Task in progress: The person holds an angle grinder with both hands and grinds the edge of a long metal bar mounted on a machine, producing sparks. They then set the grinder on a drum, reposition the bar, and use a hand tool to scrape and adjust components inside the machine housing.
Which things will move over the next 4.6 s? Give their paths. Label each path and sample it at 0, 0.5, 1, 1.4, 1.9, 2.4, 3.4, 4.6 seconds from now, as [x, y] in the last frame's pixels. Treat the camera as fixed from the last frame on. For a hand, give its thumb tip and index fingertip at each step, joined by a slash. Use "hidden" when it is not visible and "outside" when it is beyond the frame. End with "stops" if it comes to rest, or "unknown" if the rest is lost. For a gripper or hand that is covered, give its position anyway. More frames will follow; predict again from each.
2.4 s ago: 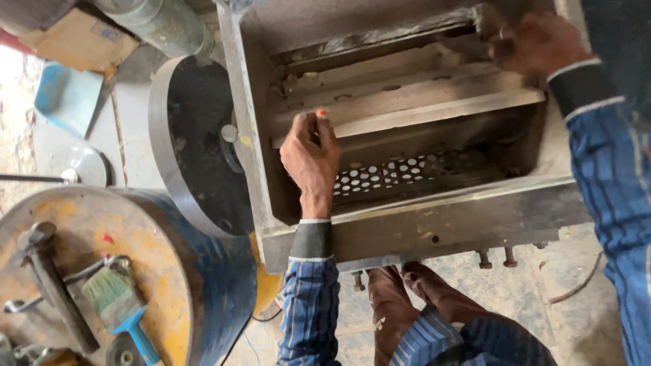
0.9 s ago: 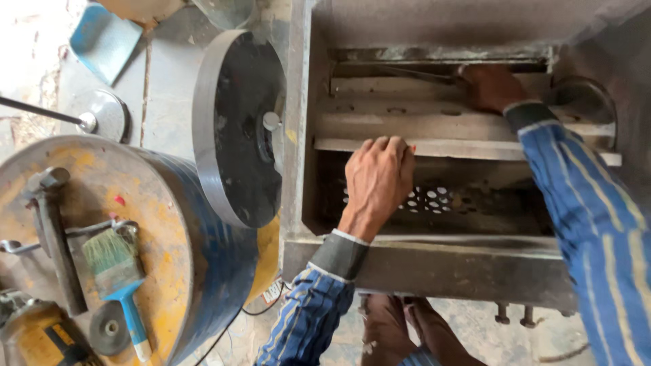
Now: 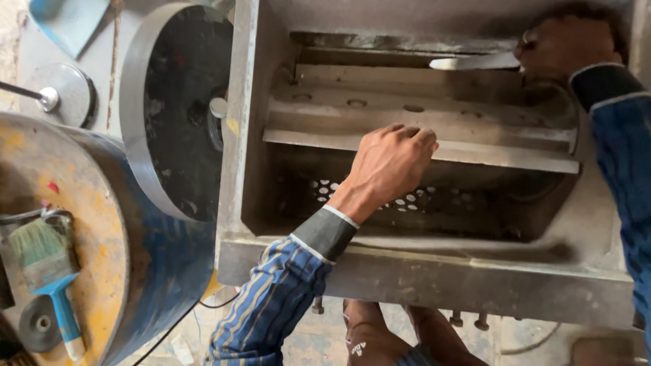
flat metal scraper blade: [478, 62] [468, 53] [467, 55] [451, 57] [465, 54] [439, 59] [395, 53] [392, 46]
left hand: [433, 147]/[424, 147] [427, 148]/[420, 147] [424, 159]/[425, 157] [433, 170]/[430, 167] [444, 164]/[433, 163] [437, 166]/[425, 163] [422, 178]/[412, 182] [416, 188]/[411, 194]
right hand: [516, 51]/[532, 46] [510, 49]/[514, 45] [507, 50]/[515, 45] [487, 56]/[492, 44] [493, 43]/[509, 37] [454, 57]/[465, 46] [427, 45]/[440, 36] [406, 40]/[417, 32]

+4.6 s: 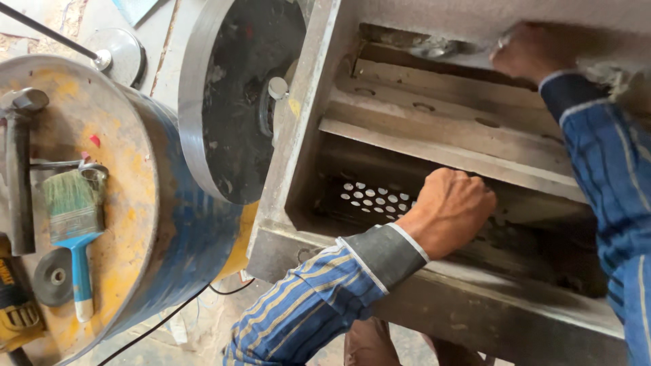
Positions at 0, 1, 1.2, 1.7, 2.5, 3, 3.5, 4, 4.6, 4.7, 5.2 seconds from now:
flat metal scraper blade: [463, 57] [499, 65] [479, 57] [411, 34] [457, 47] outside outside [645, 108] [650, 114] [649, 113] [641, 114]
left hand: [474, 211]/[467, 216] [462, 192]/[454, 197] [472, 208]/[466, 206] [494, 194]/[486, 197] [494, 206]/[484, 206] [492, 223]/[485, 214] [493, 222]/[490, 221] [484, 233]/[484, 231] [484, 242]/[485, 238] [483, 240]/[485, 237] [481, 241]/[481, 241]
right hand: [480, 52]/[494, 46] [529, 79]/[545, 83] [525, 90]/[525, 64] [457, 37]/[459, 40] [495, 78]/[506, 83] [642, 141]/[647, 147] outside [641, 153]/[648, 143] [645, 145]/outside [646, 157]/outside outside

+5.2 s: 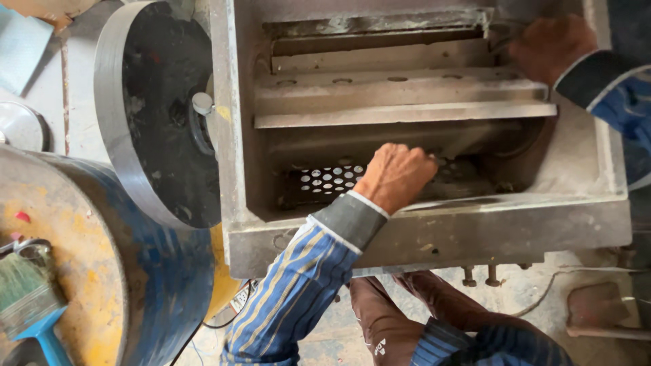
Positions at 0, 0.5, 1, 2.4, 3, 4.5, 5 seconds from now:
flat metal scraper blade: [500, 36] [480, 33] [459, 31] [501, 34] [461, 29] hidden [354, 30]
left hand: [417, 172]/[418, 172] [422, 185]/[419, 188] [424, 182]/[425, 184] [421, 183]/[418, 184] [424, 183]/[422, 186] [429, 180]/[430, 180] [418, 179]/[414, 184]
right hand: [521, 55]/[526, 54] [505, 55]/[509, 41] [485, 62]/[487, 47] [515, 47]/[529, 42] [484, 55]/[490, 44] [317, 77]/[316, 66] [386, 54]/[386, 42]

